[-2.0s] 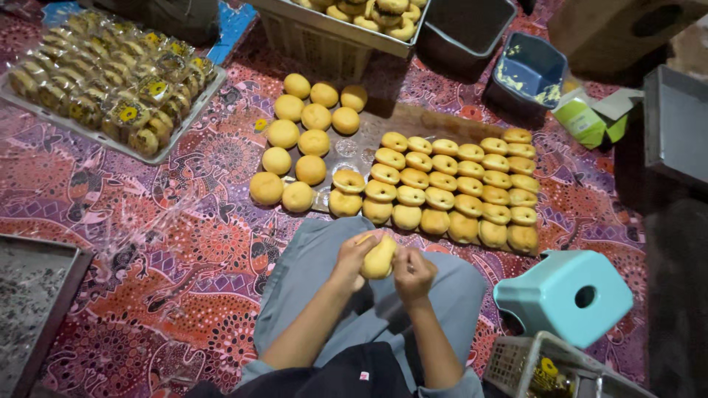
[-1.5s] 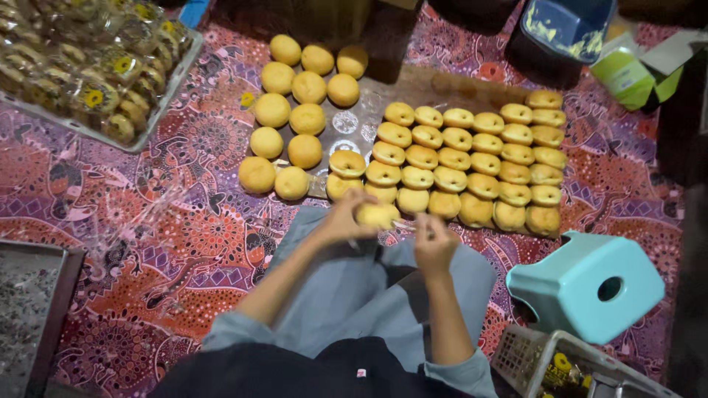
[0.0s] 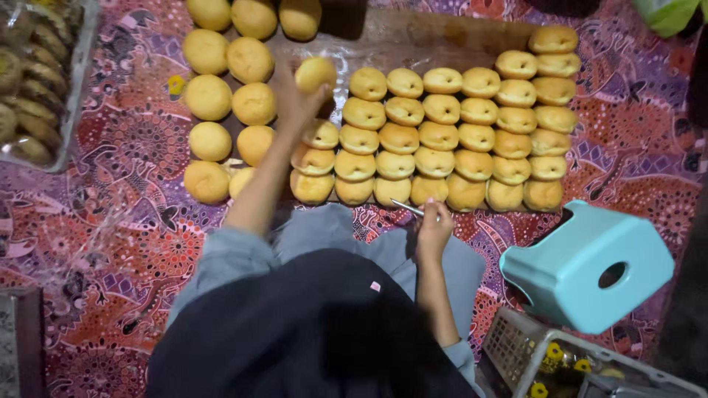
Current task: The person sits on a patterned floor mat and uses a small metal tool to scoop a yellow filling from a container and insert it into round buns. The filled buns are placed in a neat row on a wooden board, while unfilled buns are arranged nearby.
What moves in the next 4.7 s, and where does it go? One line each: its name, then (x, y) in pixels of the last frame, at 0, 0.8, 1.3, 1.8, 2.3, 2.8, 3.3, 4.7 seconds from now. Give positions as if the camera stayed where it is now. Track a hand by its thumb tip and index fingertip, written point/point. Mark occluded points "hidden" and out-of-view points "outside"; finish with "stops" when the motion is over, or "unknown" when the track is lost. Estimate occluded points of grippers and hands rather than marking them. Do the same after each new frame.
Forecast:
small metal tool: (412, 209) (376, 315) (386, 319) (378, 300) (375, 283) (428, 225) (414, 215) (361, 323)
round golden bun: (315, 76) (342, 316) (347, 310) (346, 317) (334, 304) (306, 123) (324, 113) (313, 107)
round golden bun: (300, 17) (300, 17) (300, 17) (300, 17) (300, 17) (300, 17) (300, 17) (317, 270)
left hand: (327, 86)/(296, 59) (355, 280)/(354, 259) (348, 268)/(357, 256) (355, 275)/(362, 267) (351, 281)/(339, 248) (315, 140)/(305, 102) (315, 117)/(329, 96) (294, 270)/(305, 237)
right hand: (431, 200)/(421, 209) (382, 301)/(380, 302) (394, 305)/(391, 307) (372, 288)/(370, 297) (372, 267)/(373, 272) (443, 216)/(437, 219) (433, 208)/(423, 216) (381, 323)/(385, 328)

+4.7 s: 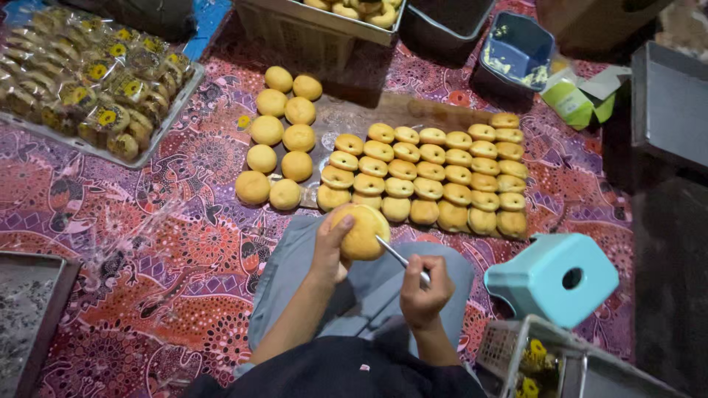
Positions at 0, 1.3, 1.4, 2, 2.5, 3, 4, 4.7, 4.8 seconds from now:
small metal tool: (398, 258) (411, 290) (407, 282) (393, 261) (384, 243) (396, 232) (396, 235) hidden hidden
round golden bun: (360, 231) (382, 277) (381, 272) (370, 256) (363, 246) (350, 134) stops
round golden bun: (284, 195) (284, 195) (284, 195) (284, 195) (284, 195) (290, 195) (304, 197) (306, 261) (296, 257)
left hand: (349, 218)/(353, 205) (389, 262)/(389, 254) (388, 258)/(386, 251) (353, 243)/(360, 239) (367, 270)/(364, 231) (347, 139)/(353, 126) (309, 189)/(290, 177) (311, 242)/(313, 233) (301, 240)/(304, 231)
right hand: (415, 255)/(416, 264) (406, 273)/(399, 285) (405, 267)/(400, 280) (396, 246)/(390, 256) (390, 231)/(390, 235) (408, 225)/(407, 231) (407, 232)/(405, 238) (321, 247)/(327, 256) (326, 239)/(329, 248)

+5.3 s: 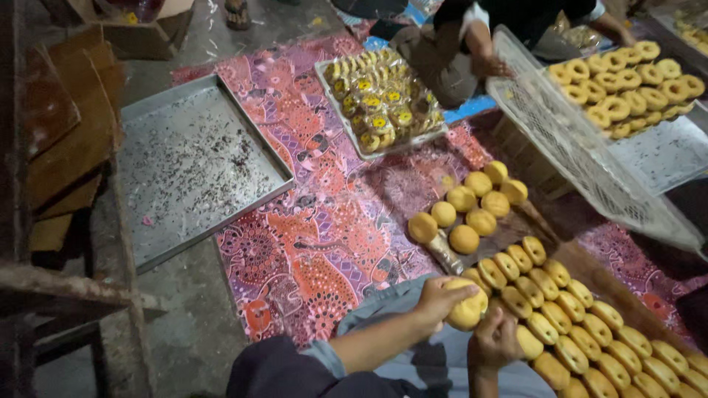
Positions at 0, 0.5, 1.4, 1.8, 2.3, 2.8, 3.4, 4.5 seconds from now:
small metal tool: hidden hidden hidden hidden hidden (551, 372) (552, 361) (472, 277)
round golden bun: (465, 303) (470, 309) (454, 314) (457, 303) (465, 293) (464, 265) stops
round golden bun: (464, 239) (464, 239) (464, 239) (464, 239) (464, 239) (464, 239) (479, 240) (445, 271)
left hand: (474, 290)/(474, 286) (481, 293)/(478, 291) (464, 289)/(466, 292) (463, 278)/(467, 281) (472, 311)/(473, 277) (463, 269)/(486, 262) (490, 251)/(475, 222) (446, 285)/(451, 277)
right hand: (497, 309)/(491, 313) (499, 301)/(494, 311) (486, 303)/(482, 308) (487, 289)/(483, 296) (512, 286)/(511, 296) (576, 381)/(568, 383) (574, 366)/(565, 370) (464, 299)/(459, 278)

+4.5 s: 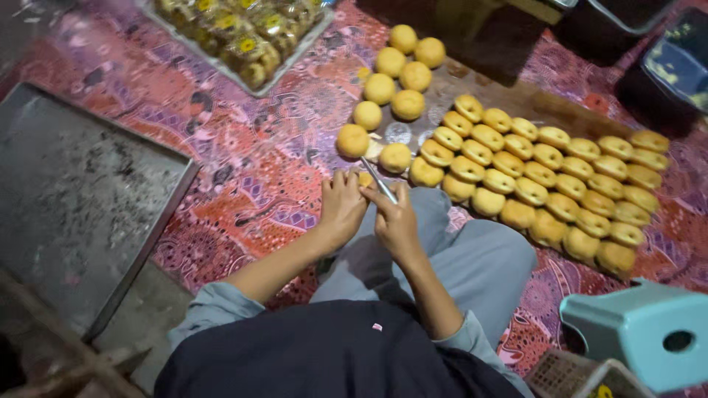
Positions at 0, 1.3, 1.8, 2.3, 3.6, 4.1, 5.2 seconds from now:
small metal tool: (378, 180) (323, 209) (364, 218) hidden (506, 204) (502, 213) (478, 211)
round golden bun: (361, 181) (301, 199) (348, 212) (390, 215) (419, 163) (404, 155) (410, 145)
round golden bun: (407, 104) (407, 104) (407, 104) (407, 104) (407, 104) (407, 104) (452, 191)
left hand: (362, 198)/(364, 188) (272, 188)/(283, 177) (345, 195)/(346, 187) (397, 198)/(398, 191) (425, 173)/(428, 149) (406, 129)/(409, 121) (465, 178)/(466, 168)
right hand: (381, 204)/(366, 188) (333, 209)/(339, 214) (371, 200)/(370, 212) (411, 203)/(409, 215) (528, 200)/(519, 207) (524, 207)/(517, 213) (486, 199)/(486, 207)

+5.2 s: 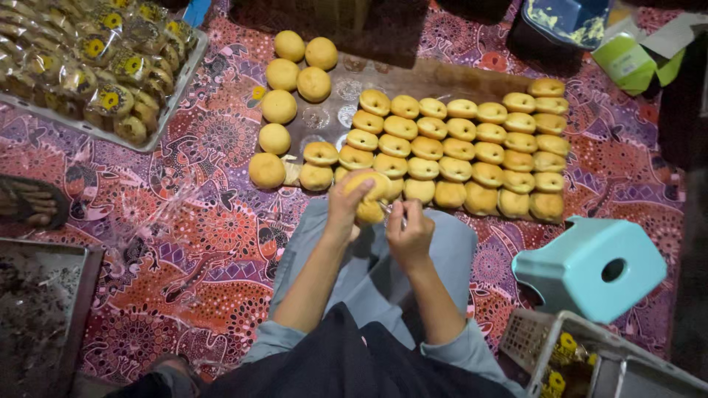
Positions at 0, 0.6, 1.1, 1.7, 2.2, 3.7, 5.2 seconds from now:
small metal tool: (392, 213) (411, 211) hidden hidden (397, 168) (395, 174) (403, 229)
round golden bun: (366, 196) (384, 207) (383, 210) (370, 183) (323, 132) (328, 125) (328, 125)
round golden bun: (314, 84) (314, 84) (314, 84) (314, 84) (314, 84) (370, 178) (376, 235)
left hand: (370, 183)/(372, 170) (382, 191)/(382, 182) (386, 195)/(383, 184) (385, 184)/(369, 164) (321, 135)/(335, 119) (378, 155)/(378, 148) (375, 209)/(382, 203)
right hand: (396, 200)/(398, 207) (421, 200)/(417, 207) (405, 191)/(404, 199) (389, 162)/(390, 170) (414, 156)/(410, 164) (390, 158)/(391, 167) (395, 218)/(394, 227)

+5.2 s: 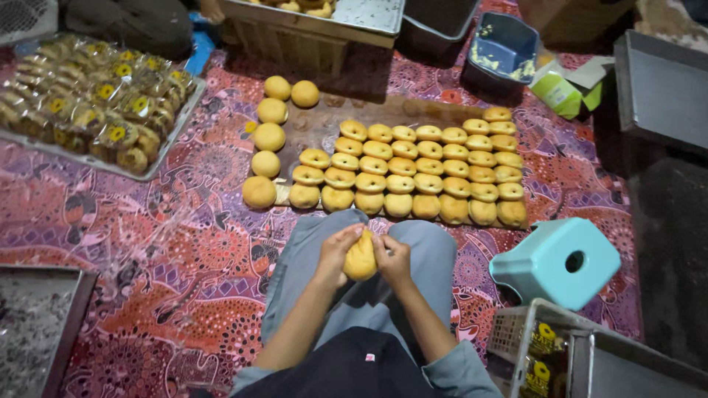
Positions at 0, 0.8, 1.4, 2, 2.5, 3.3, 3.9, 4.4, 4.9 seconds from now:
small metal tool: (383, 247) (393, 209) (404, 203) (370, 195) (361, 236) (377, 255) (375, 245) (374, 236) (400, 202)
round golden bun: (360, 254) (305, 147) (316, 140) stops
round golden bun: (305, 94) (305, 94) (302, 96) (310, 155) (341, 218) (353, 252) (353, 258) (346, 244) (304, 159)
left hand: (357, 230)/(363, 225) (303, 161)/(304, 139) (301, 107)/(288, 110) (293, 160)/(296, 151) (342, 210)/(343, 199) (354, 236)/(356, 229) (354, 235)/(357, 229) (353, 234)/(345, 219) (307, 175)/(306, 156)
right hand: (375, 237)/(375, 246) (406, 195)/(405, 202) (419, 195)/(412, 203) (383, 194)/(382, 198) (370, 228)/(371, 232) (382, 244)/(381, 250) (372, 240)/(374, 249) (379, 225)/(379, 230) (416, 193)/(411, 201)

